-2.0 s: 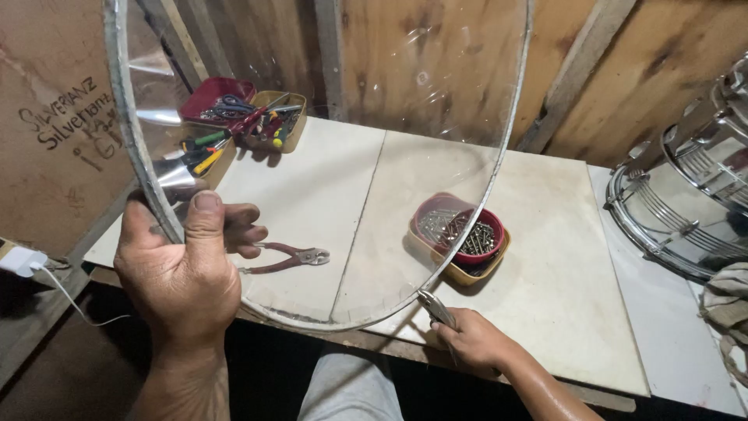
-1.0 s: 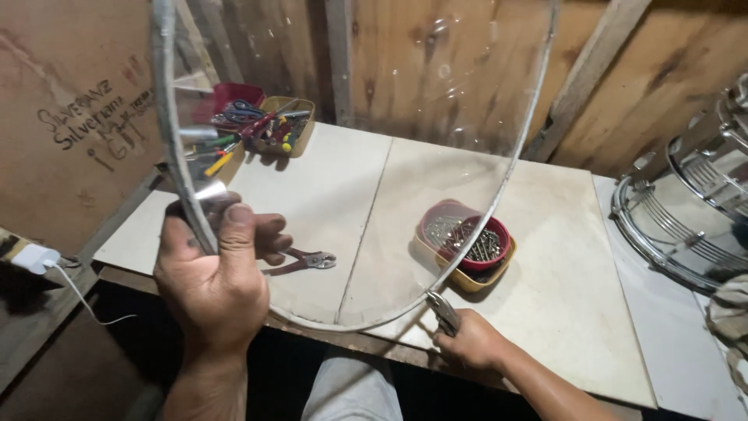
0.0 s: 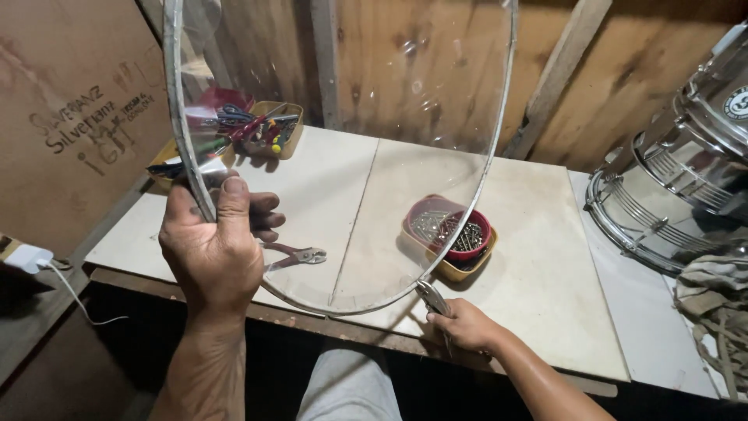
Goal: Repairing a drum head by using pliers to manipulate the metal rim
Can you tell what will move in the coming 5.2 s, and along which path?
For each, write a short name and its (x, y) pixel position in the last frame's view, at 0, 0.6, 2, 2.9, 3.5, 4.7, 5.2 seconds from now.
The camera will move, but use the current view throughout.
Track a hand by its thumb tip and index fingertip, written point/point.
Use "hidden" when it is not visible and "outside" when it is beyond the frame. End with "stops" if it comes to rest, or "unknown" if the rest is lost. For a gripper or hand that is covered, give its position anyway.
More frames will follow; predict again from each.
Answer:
clear drum head with metal rim: (341, 123) (341, 126) (323, 127) (322, 126) (321, 126) (320, 124) (332, 126)
silver locking pliers: (441, 309) (442, 310) (446, 324) (443, 307) (438, 309) stops
left hand: (235, 178)/(233, 182) (226, 178)/(221, 186) (208, 184)/(204, 190) (209, 180)/(203, 182) (210, 183)/(202, 186) (212, 194)/(202, 204) (218, 190)/(208, 192)
right hand: (429, 316)/(449, 322) (433, 319)/(450, 326) (436, 334)/(443, 344) (434, 316)/(448, 323) (429, 320)/(441, 327) (427, 327)/(431, 325) (428, 319)/(439, 327)

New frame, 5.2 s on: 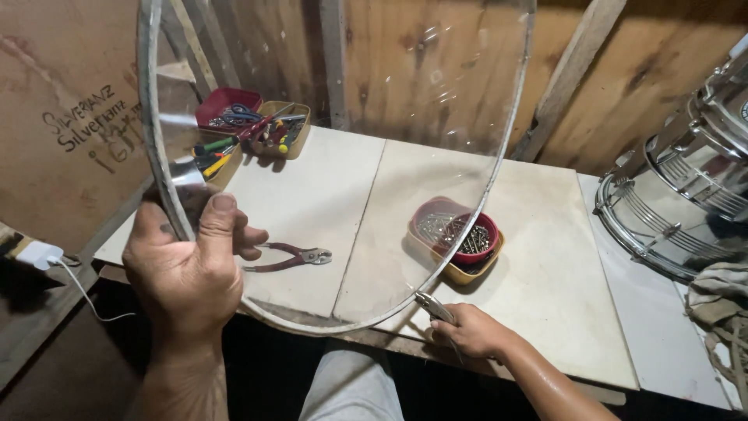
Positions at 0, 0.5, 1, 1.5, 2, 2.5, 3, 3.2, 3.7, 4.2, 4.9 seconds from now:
clear drum head with metal rim: (337, 129) (323, 131) (338, 129) (338, 126) (339, 124) (330, 128) (331, 125) (331, 123) (332, 120) (332, 118) (377, 111)
left hand: (222, 193)/(211, 195) (214, 184)/(206, 190) (221, 178)/(210, 183) (219, 176)/(208, 181) (222, 167)/(209, 171) (218, 166)/(207, 173) (218, 165)/(209, 171) (220, 160)/(210, 164) (218, 148)/(212, 154) (226, 149)/(215, 154) (262, 215)/(254, 188)

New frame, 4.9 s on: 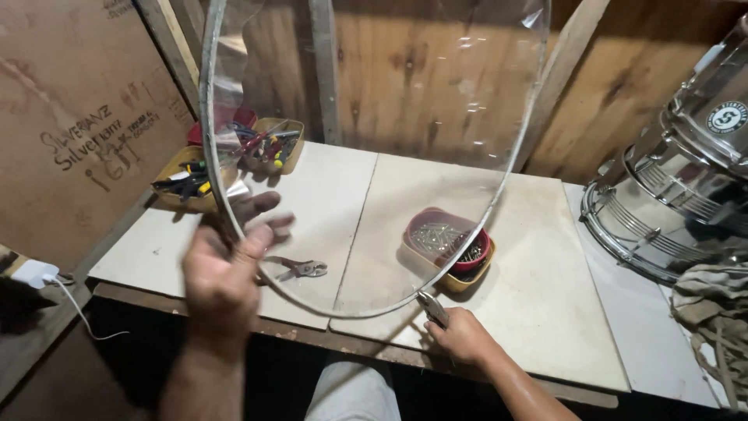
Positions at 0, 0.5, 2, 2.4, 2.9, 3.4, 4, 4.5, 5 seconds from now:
clear drum head with metal rim: (372, 129) (370, 132) (360, 140) (348, 146) (334, 145) stops
silver locking pliers: (439, 316) (442, 320) (448, 326) (451, 325) (447, 322) (447, 323) (444, 326) (440, 334) (446, 321)
left hand: (264, 228)/(256, 202) (276, 221)/(266, 217) (288, 234)/(279, 241) (273, 240)/(272, 248) (266, 239)/(265, 244) (264, 231)/(264, 241) (270, 236)/(270, 247) (270, 239)/(274, 251) (274, 228)/(274, 237)
right hand: (428, 324)/(444, 334) (444, 317)/(440, 319) (442, 338)/(448, 347) (448, 338)/(459, 346) (444, 334)/(452, 342) (444, 336)/(449, 343) (436, 342)/(445, 346) (437, 354)/(431, 356) (441, 334)/(445, 345)

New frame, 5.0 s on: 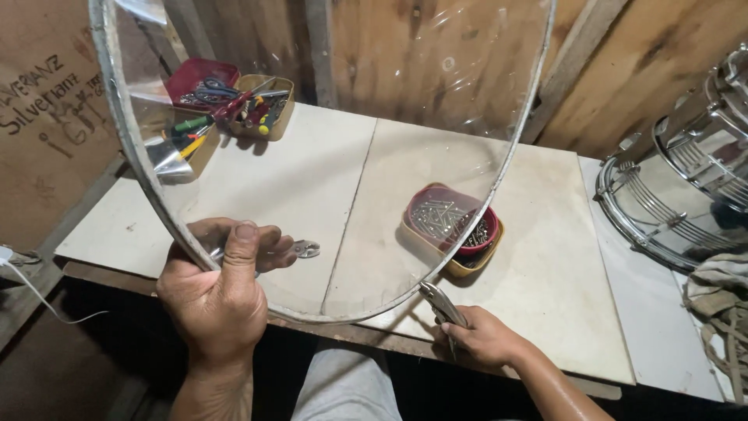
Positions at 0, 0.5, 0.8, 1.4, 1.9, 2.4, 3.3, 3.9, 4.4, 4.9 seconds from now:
clear drum head with metal rim: (324, 115) (317, 111) (325, 109) (344, 58) (390, 58) (386, 79) (314, 171) (284, 164) (281, 168) (277, 169)
silver locking pliers: (449, 311) (446, 313) (444, 312) (437, 305) (447, 304) (448, 302) (447, 331) (445, 329) (446, 325) (455, 316)
left hand: (248, 224)/(250, 233) (249, 219)/(254, 231) (261, 228)/(257, 238) (287, 211)/(279, 240) (326, 222)/(265, 199) (342, 235)/(336, 244) (251, 312)/(260, 315) (227, 308)/(228, 315) (230, 307)/(238, 316) (251, 304)/(254, 312)
right hand: (443, 325)/(447, 336) (435, 335)/(442, 334) (434, 336)/(443, 335) (432, 326)/(438, 326) (435, 324)/(446, 327) (441, 318)/(449, 325) (440, 345)/(458, 353) (437, 343)/(456, 351) (438, 341)/(456, 347) (451, 330)/(466, 337)

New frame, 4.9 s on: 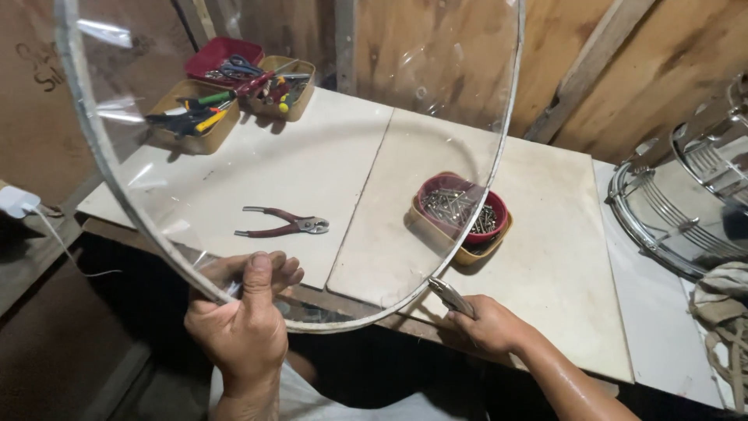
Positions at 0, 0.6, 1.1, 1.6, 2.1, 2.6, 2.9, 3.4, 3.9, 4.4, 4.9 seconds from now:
clear drum head with metal rim: (294, 126) (303, 119) (316, 120) (327, 124) (330, 123) (328, 123) (321, 121) (349, 111) (354, 84) (350, 59) (351, 53)
silver locking pliers: (456, 302) (462, 306) (463, 335) (468, 328) (468, 326) (462, 313) (461, 305) (472, 329) (542, 334) (568, 327) (573, 325)
left hand: (259, 254)/(262, 263) (272, 258)/(282, 271) (264, 255)/(268, 271) (268, 257)/(270, 271) (268, 256)/(273, 272) (271, 258)/(275, 274) (268, 258)/(268, 272) (276, 255)/(283, 266) (296, 255)/(300, 266) (301, 244)/(312, 249) (305, 235)/(315, 243)
right hand: (450, 315)/(465, 323) (450, 313)/(460, 322) (449, 321)/(467, 330) (454, 318)/(466, 329) (453, 315)/(463, 329) (450, 311)/(465, 322) (450, 311)/(462, 322) (448, 311)/(463, 323) (500, 320)/(517, 304) (496, 313)/(515, 294) (498, 313)/(515, 294)

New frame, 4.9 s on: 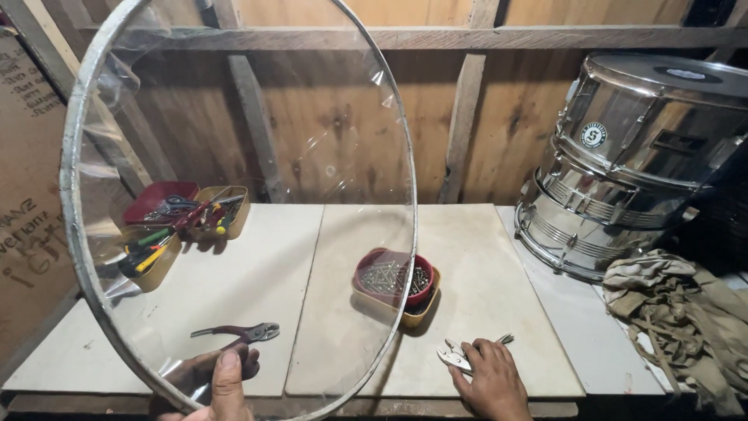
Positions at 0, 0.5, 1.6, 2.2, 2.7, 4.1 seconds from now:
clear drum head with metal rim: (243, 196) (257, 190) (410, 182) (330, 189) (290, 180) (247, 204)
silver locking pliers: (470, 355) (460, 366) (460, 366) (460, 366) (460, 366) (379, 353)
left hand: (229, 345)/(241, 349) (256, 365)/(267, 329) (402, 374)/(402, 343) (295, 367)/(311, 354) (210, 306)/(226, 296) (141, 305)/(158, 309)
right hand: (451, 368)/(462, 344) (453, 368)/(464, 340) (429, 204)/(415, 181) (456, 301)/(463, 285) (475, 403)/(477, 368) (401, 380)/(406, 378)

